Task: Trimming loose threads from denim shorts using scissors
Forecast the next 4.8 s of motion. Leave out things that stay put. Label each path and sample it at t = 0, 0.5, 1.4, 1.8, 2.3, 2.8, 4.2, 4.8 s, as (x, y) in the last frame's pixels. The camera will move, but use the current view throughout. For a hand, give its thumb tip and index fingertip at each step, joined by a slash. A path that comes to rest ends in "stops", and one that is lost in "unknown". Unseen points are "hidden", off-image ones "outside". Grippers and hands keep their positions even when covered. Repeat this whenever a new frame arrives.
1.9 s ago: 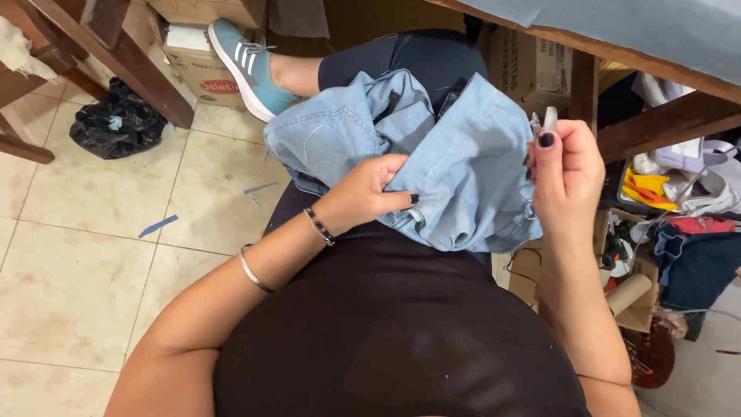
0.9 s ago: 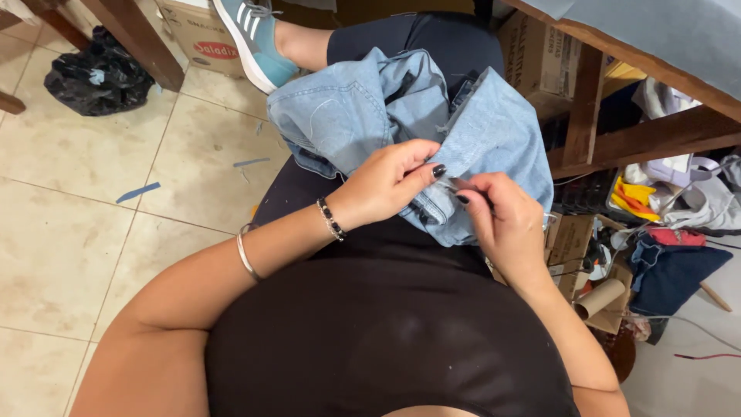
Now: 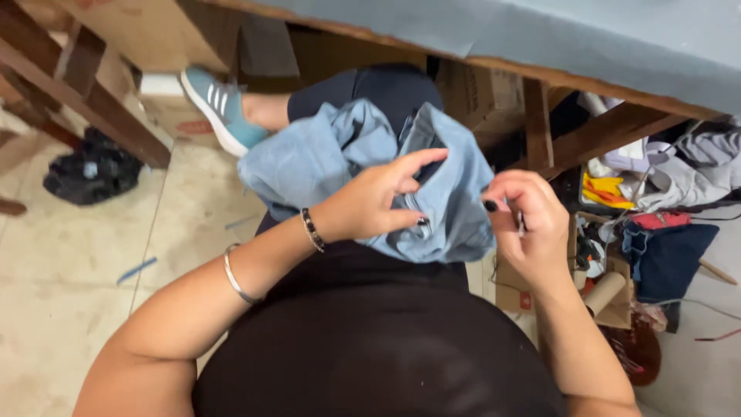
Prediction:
light blue denim shorts: (376, 168) (406, 175) (409, 180) (420, 174) (425, 192) (404, 168) stops
silver metal scissors: (519, 220) (545, 236) (721, 243) (566, 205) (632, 227) (561, 176) (525, 236) (521, 243)
left hand: (425, 224)/(448, 148) (483, 205)/(535, 157) (480, 174)/(491, 156) (513, 201)/(519, 185) (517, 208)/(504, 191) (456, 217)/(424, 210) (491, 201)/(478, 196) (477, 198)/(471, 205)
right hand: (487, 201)/(482, 202) (522, 205)/(517, 204) (695, 226)/(698, 216) (543, 204)/(546, 166) (583, 209)/(586, 205) (539, 183)/(539, 158) (514, 229)/(514, 234) (501, 233)/(507, 238)

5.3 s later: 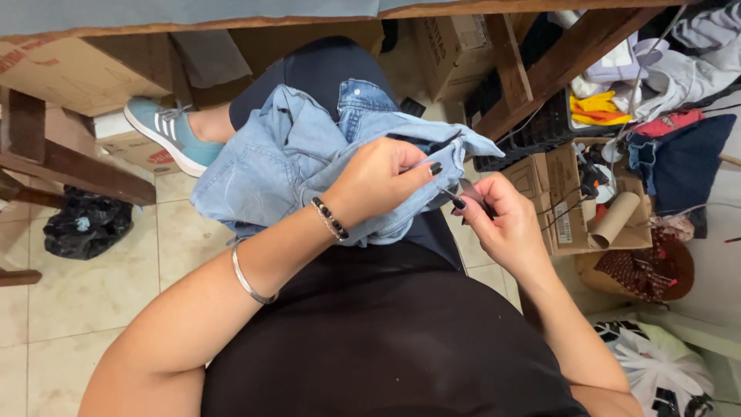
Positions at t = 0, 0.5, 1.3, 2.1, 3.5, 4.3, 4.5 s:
light blue denim shorts: (336, 160) (329, 157) (326, 160) (315, 162) (318, 155) (310, 163) (311, 162)
silver metal scissors: (480, 202) (479, 202) (466, 204) (480, 193) (474, 167) (411, 98) (411, 105)
left hand: (426, 169)/(428, 173) (429, 171)/(429, 170) (396, 190)/(416, 158) (409, 186)/(410, 172) (379, 223)/(396, 204) (346, 236)/(339, 226) (340, 234)/(330, 231)
right hand: (458, 195)/(464, 201) (459, 194)/(464, 199) (424, 203)/(434, 175) (460, 182)/(452, 186) (455, 170)/(446, 147) (386, 98)/(406, 103) (386, 112)/(407, 116)

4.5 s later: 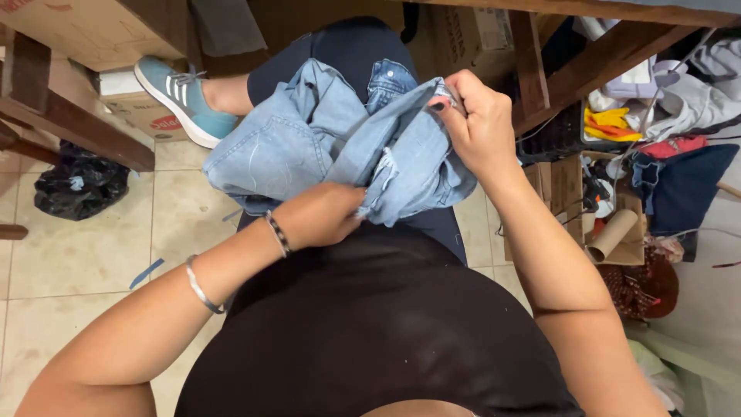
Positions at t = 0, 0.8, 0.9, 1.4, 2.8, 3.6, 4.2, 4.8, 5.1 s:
light blue denim shorts: (344, 141) (336, 141) (333, 144) (332, 144) (354, 138) (362, 145) (361, 148) (358, 145) (355, 145)
silver metal scissors: (456, 95) (477, 131) (465, 171) (472, 187) (568, 141) (469, 211) (460, 203) (469, 203) (498, 199)
left hand: (361, 219)/(351, 214) (403, 175)/(406, 172) (403, 173)/(407, 170) (402, 174)/(407, 173) (408, 163)/(406, 148) (395, 202)/(393, 195) (399, 199)/(385, 207) (394, 196)/(384, 205) (386, 188)/(377, 214)
right hand: (432, 98)/(448, 106) (478, 137)/(474, 139) (458, 169)/(461, 166) (444, 184)/(462, 182) (541, 118)/(539, 127) (445, 206)/(445, 202) (436, 200)/(436, 197) (445, 196)/(443, 196) (458, 203)/(461, 175)

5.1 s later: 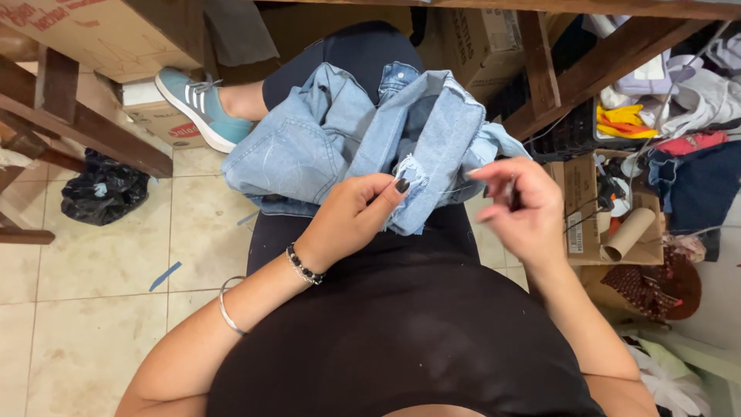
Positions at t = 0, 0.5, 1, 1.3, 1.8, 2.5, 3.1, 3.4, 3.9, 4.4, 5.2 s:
light blue denim shorts: (368, 145) (360, 144) (350, 144) (347, 145) (370, 137) (401, 158) (373, 159) (365, 156) (362, 148) (358, 147) (346, 148)
silver metal scissors: (509, 195) (479, 206) (496, 195) (596, 171) (570, 197) (626, 171) (521, 112) (526, 117) (504, 212) (521, 194) (460, 213)
left hand: (398, 186)/(390, 212) (404, 198)/(385, 209) (407, 191)/(389, 204) (424, 201)/(414, 214) (444, 198)/(428, 196) (440, 161)/(390, 166) (420, 234)/(386, 214) (411, 203)/(408, 182) (430, 173)/(432, 170) (431, 174)/(443, 166) (385, 207)/(391, 207)
right hand: (470, 199)/(472, 172) (453, 186)/(450, 186) (463, 180)/(462, 179) (569, 156)/(558, 163) (537, 183)/(558, 207) (601, 167)/(548, 118) (495, 148)/(504, 122) (469, 127)/(475, 105) (457, 196)/(455, 193) (489, 177)/(488, 172) (409, 216)/(414, 185)

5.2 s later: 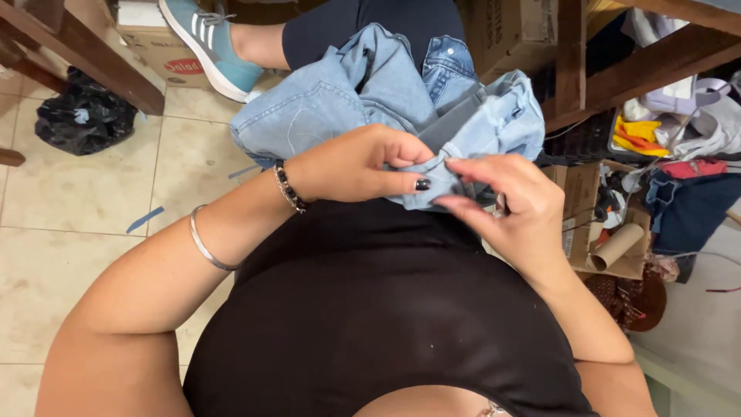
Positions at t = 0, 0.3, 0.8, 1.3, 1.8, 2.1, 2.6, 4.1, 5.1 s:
light blue denim shorts: (388, 114) (386, 113) (386, 112) (386, 123) (386, 123) (386, 123) (395, 120) (417, 136) (410, 106)
silver metal scissors: (500, 204) (508, 200) outside (566, 217) (612, 267) (617, 306) (533, 208) (616, 140) outside
left hand: (421, 185)/(426, 186) (431, 207)/(433, 194) (427, 182)/(433, 149) (388, 125)/(396, 128) (303, 87)/(311, 83) (374, 149)/(369, 146) (353, 135)/(364, 148) (185, 17)/outside (426, 180)/(421, 165)
right hand: (442, 199)/(456, 166) (483, 171)/(479, 170) outside/(723, 181) (556, 215)/(542, 211) (586, 291)/(568, 274) (554, 326)/(532, 317) (550, 252)/(524, 230) (610, 188)/(624, 179) (539, 94)/(500, 95)

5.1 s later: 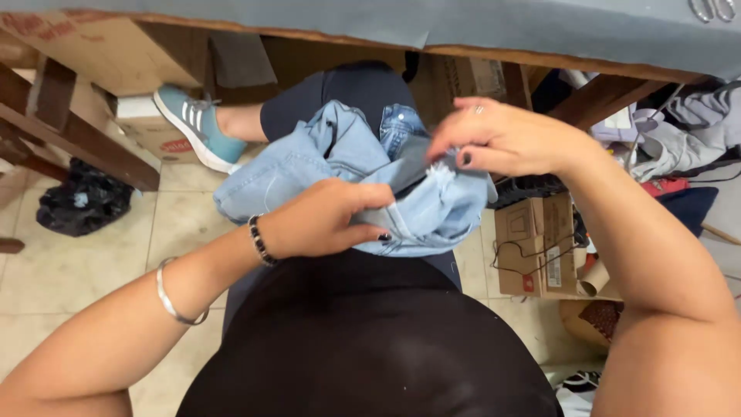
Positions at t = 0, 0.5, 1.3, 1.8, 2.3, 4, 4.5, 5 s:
light blue denim shorts: (359, 174) (392, 192) (363, 187) (366, 175) (340, 184) (353, 193) (325, 188) (310, 188)
silver metal scissors: (711, 7) (711, 7) (711, 7) (711, 7) hidden outside (679, 59) (671, 145)
left hand: (382, 234)/(377, 221) (370, 223)/(322, 209) (400, 206)/(373, 189) (407, 248)/(377, 238) (397, 237)/(372, 248) (400, 228)/(373, 251) (393, 217)/(374, 242) (395, 223)/(367, 245)
right hand: (460, 155)/(437, 155) (519, 219)/(521, 205) (489, 188)/(458, 154) (471, 221)/(473, 161) (420, 196)/(416, 191) (714, 9)/outside unknown

